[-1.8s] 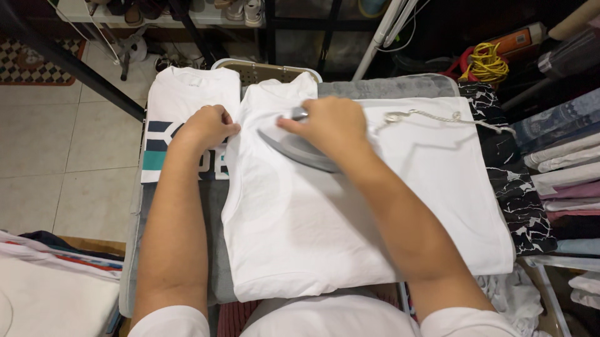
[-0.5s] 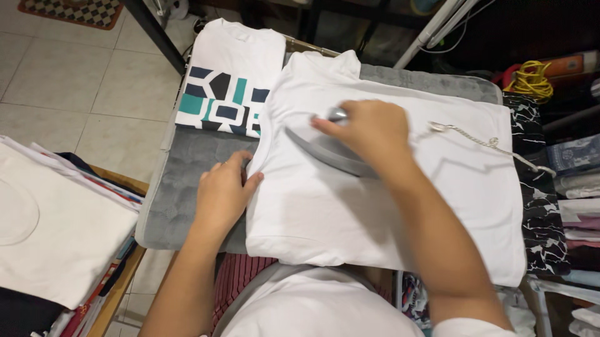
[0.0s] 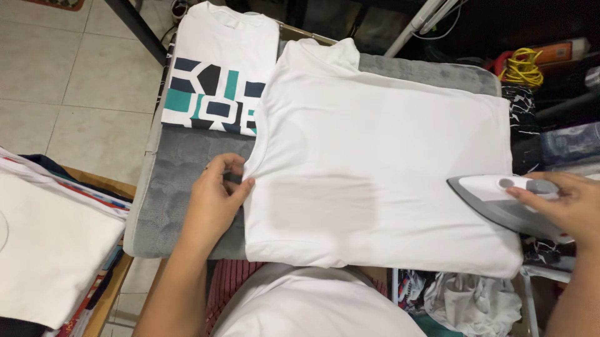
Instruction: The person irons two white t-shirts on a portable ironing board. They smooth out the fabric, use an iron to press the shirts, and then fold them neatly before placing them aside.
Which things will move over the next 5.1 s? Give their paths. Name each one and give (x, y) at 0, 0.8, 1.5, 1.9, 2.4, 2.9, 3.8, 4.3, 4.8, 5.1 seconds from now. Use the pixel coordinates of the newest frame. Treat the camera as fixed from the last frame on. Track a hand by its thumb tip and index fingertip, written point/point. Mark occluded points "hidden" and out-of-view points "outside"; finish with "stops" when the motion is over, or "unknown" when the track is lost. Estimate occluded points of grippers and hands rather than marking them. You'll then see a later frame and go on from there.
white and grey iron: (511, 204) (318, 188) (500, 253) (353, 220) (369, 202) (440, 198) (440, 198) (440, 198) (328, 178) (337, 197)
grey quilted ironing mat: (187, 178) (187, 178) (187, 178) (187, 178) (187, 178) (203, 185) (208, 183) (193, 155) stops
left hand: (252, 182)/(240, 164) (256, 197)/(239, 180) (262, 211)/(246, 197) (265, 229)/(256, 201) (253, 232)/(253, 198) (153, 244)/(127, 244) (171, 237)/(170, 232) (233, 188)/(214, 179) (252, 151)/(246, 152) (252, 152)/(245, 154)
right hand: (505, 190)/(521, 179) (299, 186)/(326, 169) (502, 255)/(513, 238) (342, 233)/(367, 212) (357, 202)/(383, 190) (563, 300)/(552, 286) (486, 266)/(482, 276) (472, 208)/(499, 201) (310, 174)/(331, 153) (319, 202)/(334, 175)

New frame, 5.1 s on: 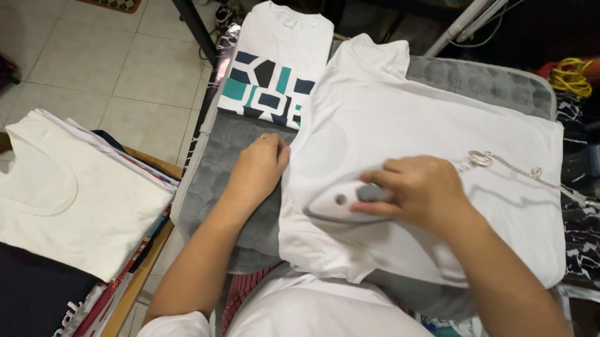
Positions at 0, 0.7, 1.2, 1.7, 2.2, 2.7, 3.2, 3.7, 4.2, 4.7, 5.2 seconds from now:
white and grey iron: (366, 198) (365, 111) (378, 112) (522, 141) outside outside outside stops
plain white t-shirt: (412, 173) (412, 173) (412, 173) (412, 173) (412, 173) (412, 173) (412, 173) (398, 180) (414, 179) (420, 156) (424, 155)
left hand: (287, 148)/(279, 150) (293, 148)/(284, 145) (328, 92)/(336, 74) (320, 90)/(330, 73) (322, 89)/(329, 73) (317, 92)/(325, 75) (317, 162)/(334, 147) (281, 248)/(300, 232) (291, 218)/(304, 210) (305, 172)/(306, 135) (296, 191)/(304, 147)
right hand: (355, 202)/(370, 177) (354, 78)/(389, 90) (376, 79)/(406, 91) (532, 102)/(572, 105) outside outside (560, 238)/(580, 219) (518, 293)/(547, 282) (574, 269)/(572, 261) (550, 235)/(567, 214) (548, 257)/(555, 235)

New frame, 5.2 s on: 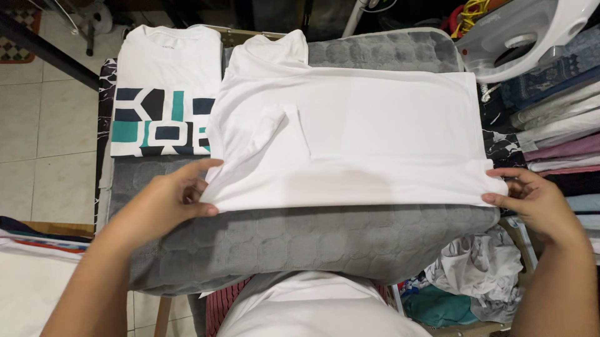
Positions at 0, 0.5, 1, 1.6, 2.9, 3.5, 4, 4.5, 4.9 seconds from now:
left hand: (222, 213)/(221, 164) (293, 209)/(285, 167) (324, 242)/(318, 186) (328, 242)/(321, 185) (276, 227)/(267, 200) (232, 199)/(220, 172) (231, 197)/(223, 176) (229, 188)/(212, 168) (223, 189)/(213, 175)
right hand: (487, 200)/(489, 177) (426, 183)/(441, 158) (433, 178)/(446, 149) (488, 160)/(500, 152) (254, 119)/(274, 94) (256, 110)/(279, 113) (257, 98)/(256, 82) (256, 86)/(262, 77) (258, 99)/(270, 90)

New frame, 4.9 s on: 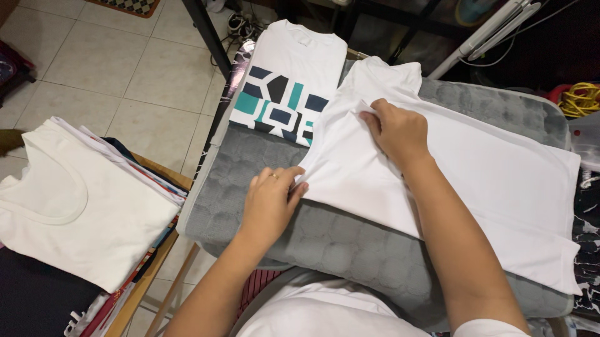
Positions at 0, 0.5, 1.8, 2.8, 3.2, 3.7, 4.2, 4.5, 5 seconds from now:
plain white t-shirt: (448, 183) (442, 178) (440, 177) (432, 169) (441, 194) (440, 194) (430, 192) stops
left hand: (307, 187)/(302, 171) (308, 186)/(304, 172) (336, 168)/(332, 148) (370, 54)/(363, 47) (354, 127)/(350, 117) (344, 174)/(331, 165) (341, 134)/(340, 109) (335, 137)/(331, 108) (338, 136)/(334, 104)
right hand: (361, 114)/(375, 110) (337, 191)/(332, 180) (562, 221)/(582, 203) (593, 166)/(595, 166) (595, 227)/(598, 228) (581, 235)/(580, 236) (424, 173)/(438, 145) (445, 171)/(459, 147) (555, 210)/(588, 221)

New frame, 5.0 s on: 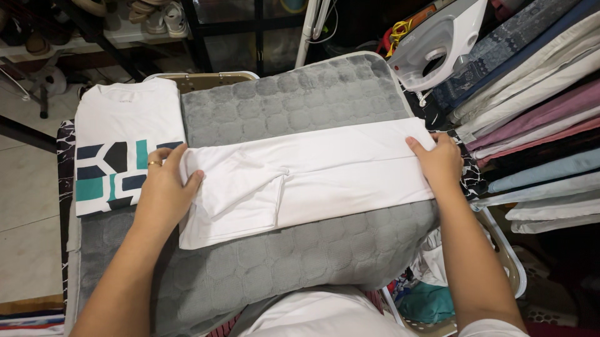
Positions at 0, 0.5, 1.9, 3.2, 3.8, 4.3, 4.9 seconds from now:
plain white t-shirt: (309, 180) (304, 178) (260, 185) (303, 139) (304, 159) (306, 158) (301, 160)
left hand: (202, 173)/(183, 146) (250, 194)/(240, 162) (213, 201)/(209, 163) (266, 117)/(292, 115) (251, 125)/(240, 110) (281, 120)/(271, 115) (262, 145)/(255, 126)
right hand: (408, 142)/(432, 138) (411, 140)/(426, 136) (301, 154)/(305, 135) (331, 221)/(314, 207) (310, 196)/(309, 186) (332, 113)/(342, 112) (321, 129)/(323, 114)

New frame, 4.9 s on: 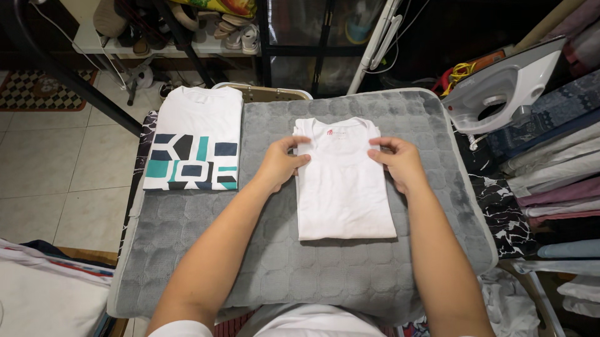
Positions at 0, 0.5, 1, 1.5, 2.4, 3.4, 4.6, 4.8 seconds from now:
plain white t-shirt: (343, 180) (343, 178) (339, 175) (339, 175) (272, 146) (197, 140) (199, 159) (199, 159)
left hand: (309, 159)/(306, 139) (307, 181)/(304, 142) (364, 204)/(353, 162) (321, 192)/(303, 160) (233, 142)/(237, 103) (174, 147)/(160, 127) (305, 188)/(307, 147) (349, 201)/(354, 157)
right hand: (369, 153)/(373, 139) (371, 177)/(369, 158) (327, 206)/(330, 169) (362, 187)/(380, 163) (319, 146)/(315, 107) (247, 138)/(250, 121) (511, 228)/(512, 219) (500, 279)/(502, 273)

